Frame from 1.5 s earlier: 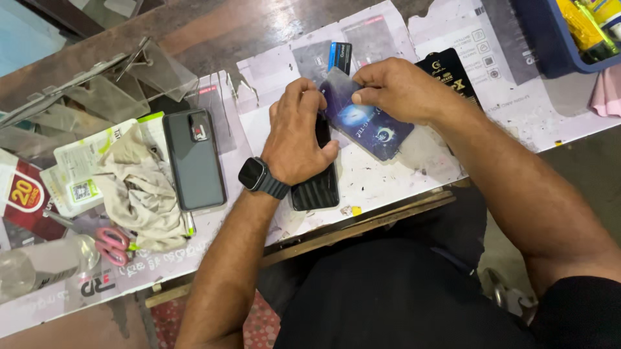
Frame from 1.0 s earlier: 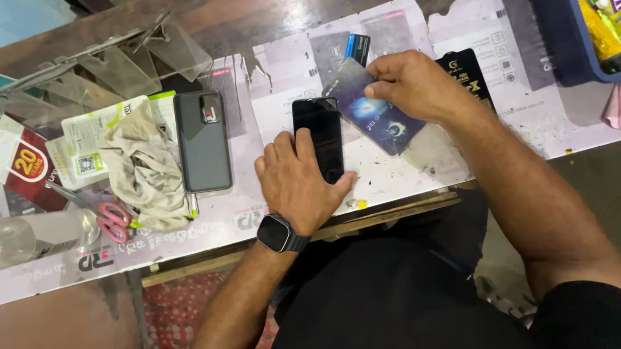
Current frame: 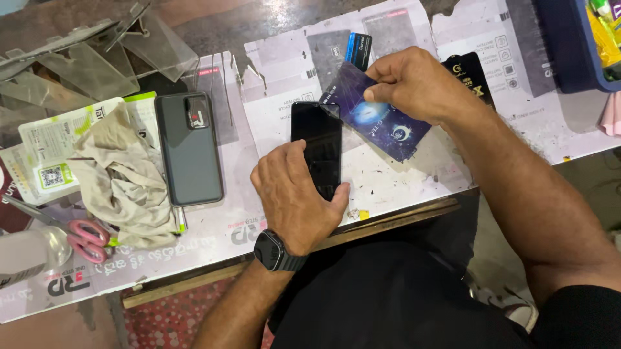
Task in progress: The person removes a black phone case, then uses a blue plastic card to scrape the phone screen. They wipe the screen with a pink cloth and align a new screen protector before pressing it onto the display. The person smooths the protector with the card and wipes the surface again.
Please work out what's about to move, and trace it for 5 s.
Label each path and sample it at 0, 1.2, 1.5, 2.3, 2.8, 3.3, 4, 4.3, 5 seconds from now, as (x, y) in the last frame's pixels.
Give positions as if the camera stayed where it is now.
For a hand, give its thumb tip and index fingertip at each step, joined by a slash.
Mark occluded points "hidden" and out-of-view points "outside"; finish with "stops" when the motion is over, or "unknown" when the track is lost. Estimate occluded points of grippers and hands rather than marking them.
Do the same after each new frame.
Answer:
blue plastic card: (376, 111) (379, 110) (376, 108) (373, 107) (373, 106) (375, 108) (389, 113) (392, 113) (391, 106)
right hand: (366, 95)/(363, 92) (367, 93)/(361, 90) (365, 92)/(360, 88) (361, 92)/(356, 87) (360, 91)/(357, 87) (363, 95)/(359, 89) (379, 99)/(370, 94) (382, 99)/(373, 94) (377, 94)/(367, 89)

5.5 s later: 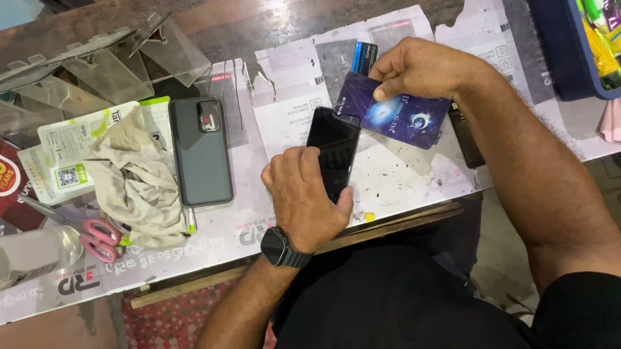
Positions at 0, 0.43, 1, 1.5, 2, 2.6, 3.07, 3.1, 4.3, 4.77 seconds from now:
blue plastic card: (391, 111) (390, 111) (388, 111) (386, 112) (383, 114) (379, 116) (375, 120) (375, 120) (371, 124) (369, 126)
left hand: (348, 189)/(317, 149) (348, 188)/(318, 149) (348, 189)/(317, 149) (349, 189)/(317, 151) (349, 190)/(318, 150) (350, 188)/(319, 150) (349, 188)/(320, 150) (349, 188)/(320, 150) (338, 217)/(295, 190) (339, 216)/(296, 188)
right hand: (378, 99)/(371, 96) (375, 99)/(369, 95) (373, 100)/(370, 96) (371, 102)/(370, 96) (367, 103)/(367, 97) (364, 105)/(362, 100) (361, 109)/(361, 104) (361, 109)/(361, 104) (394, 130)/(395, 131) (390, 131)/(391, 131)

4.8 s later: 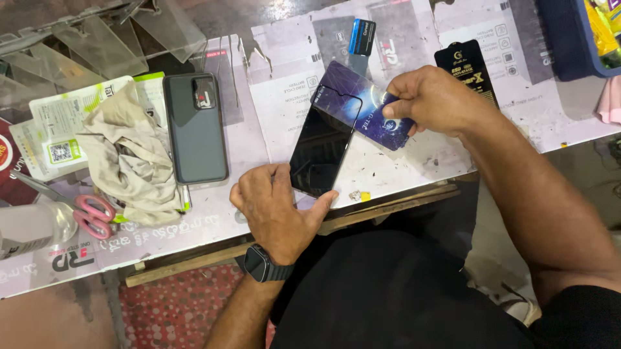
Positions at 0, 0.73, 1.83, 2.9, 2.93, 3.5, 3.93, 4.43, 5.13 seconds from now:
blue plastic card: (364, 107) (355, 113) (360, 112) (373, 114) (373, 114) (378, 116) (379, 110) (378, 112) (368, 114)
right hand: (385, 112)/(385, 112) (376, 125)/(379, 127) (382, 128)/(383, 128) (398, 130)/(400, 133) (397, 130)/(399, 133) (403, 130)/(400, 132) (400, 122)/(398, 124) (399, 123)/(400, 125) (390, 126)/(391, 130)

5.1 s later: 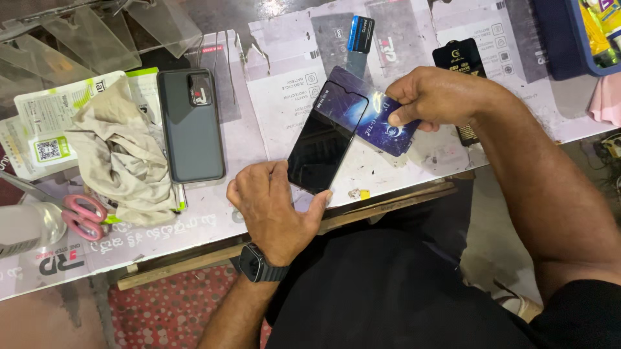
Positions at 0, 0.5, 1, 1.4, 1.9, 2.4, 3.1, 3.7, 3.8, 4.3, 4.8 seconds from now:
blue plastic card: (368, 111) (365, 112) (362, 112) (361, 112) (360, 112) (359, 114) (354, 118) (352, 118) (351, 118) stops
right hand: (390, 124)/(390, 128) (388, 125)/(386, 128) (386, 125)/(386, 129) (385, 126)/(385, 129) (384, 126)/(383, 127) (382, 127)/(383, 129) (377, 131)/(380, 135) (376, 130)/(375, 131) (376, 130)/(376, 131) (375, 132)/(380, 136) (371, 138)/(374, 142)

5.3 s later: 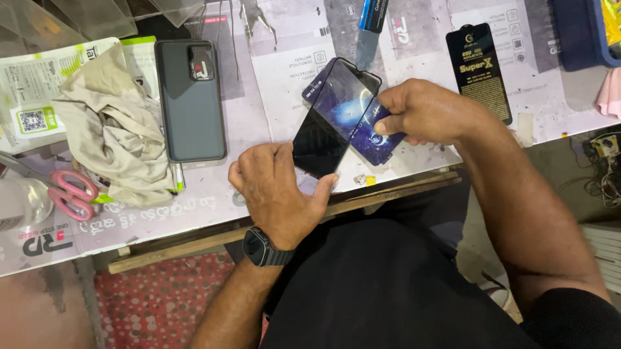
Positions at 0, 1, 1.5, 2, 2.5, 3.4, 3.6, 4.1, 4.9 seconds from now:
black smartphone: (334, 122) (333, 105) (332, 107) (333, 107) (334, 106) (336, 103) stops
blue plastic card: (354, 111) (350, 98) (351, 100) (349, 101) (347, 102) (342, 109) (340, 111) (331, 124) (328, 132)
clear black-rimmed screen protector: (335, 118) (334, 100) (335, 102) (337, 102) (338, 101) (334, 107) (334, 109) (330, 125) (332, 126)
left hand: (332, 178)/(292, 146) (327, 162)/(285, 133) (327, 165)/(287, 137) (328, 163)/(287, 136) (328, 163)/(286, 134) stops
right hand: (377, 128)/(380, 130) (377, 118)/(377, 119) (375, 120)/(378, 125) (375, 121)/(374, 122) (374, 122)/(369, 121) (369, 130)/(370, 130) (367, 131)/(371, 132) (360, 136)/(371, 136) (354, 146)/(354, 146)

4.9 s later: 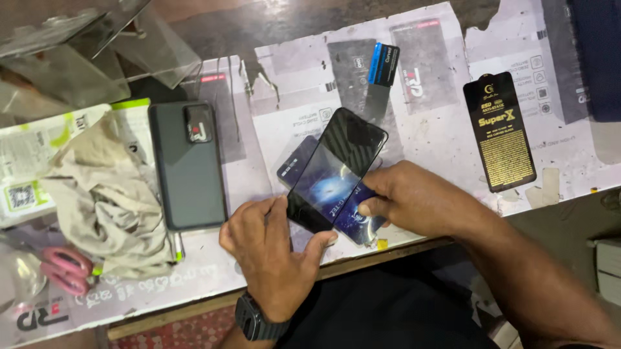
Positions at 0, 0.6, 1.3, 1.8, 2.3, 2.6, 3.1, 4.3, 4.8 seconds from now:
black smartphone: (335, 173) (328, 178) (326, 180) (329, 179) (329, 169) (331, 163) (323, 168) stops
blue plastic card: (332, 191) (332, 188) (317, 196) (334, 99) (482, 26) (480, 31) stops
clear black-rimmed screen protector: (337, 170) (341, 156) (341, 145) (332, 65) (356, 13) stops
pink cloth: outside outside outside outside outside outside outside outside (439, 245)
left hand: (334, 236)/(284, 199) (327, 241)/(280, 208) (308, 238)/(279, 209) (283, 244)/(271, 219) (331, 236)/(280, 195) (329, 229)/(281, 188) (313, 232)/(271, 192) (324, 197)/(297, 171) (441, 258)/(428, 241)
right hand: (360, 211)/(360, 208) (364, 212)/(364, 215) (349, 223)/(351, 229) (370, 121)/(384, 129) (508, 9)/(508, 28) (535, 30)/(542, 39) outside outside (461, 219)/(440, 239)

